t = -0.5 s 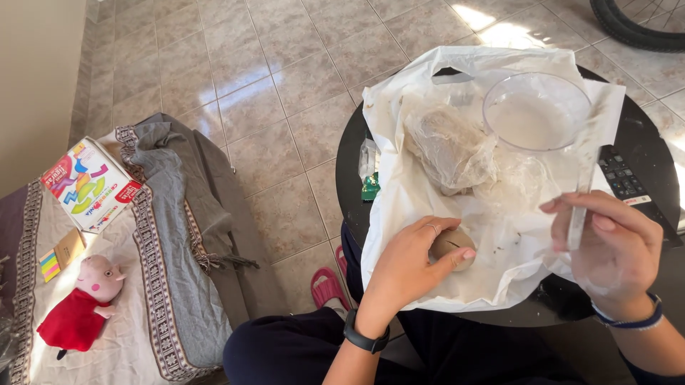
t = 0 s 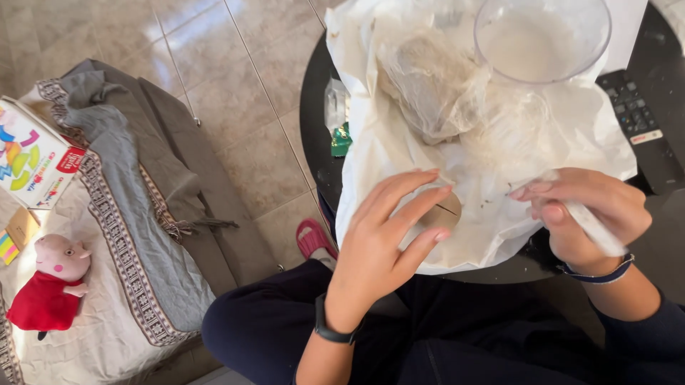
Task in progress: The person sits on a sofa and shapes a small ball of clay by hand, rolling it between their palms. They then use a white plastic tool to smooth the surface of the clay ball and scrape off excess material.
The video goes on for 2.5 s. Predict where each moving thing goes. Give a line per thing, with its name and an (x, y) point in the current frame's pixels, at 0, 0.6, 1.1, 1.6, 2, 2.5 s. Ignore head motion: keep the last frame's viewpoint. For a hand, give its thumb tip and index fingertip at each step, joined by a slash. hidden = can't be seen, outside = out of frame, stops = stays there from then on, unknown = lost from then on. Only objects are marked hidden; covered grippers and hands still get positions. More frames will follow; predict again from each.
white plastic knife: (573, 212) (541, 191) (513, 197) (465, 190) (470, 183) (478, 201)
left hand: (445, 234)/(441, 192) (460, 277)/(444, 207) (466, 280)/(467, 223) (452, 270)/(444, 217) (440, 264)/(429, 207) (431, 258)/(420, 199)
right hand: (549, 195)/(547, 183) (567, 203)/(541, 194) (533, 208)/(508, 201) (482, 226)/(449, 206) (483, 224)/(449, 206) (493, 231)/(476, 227)

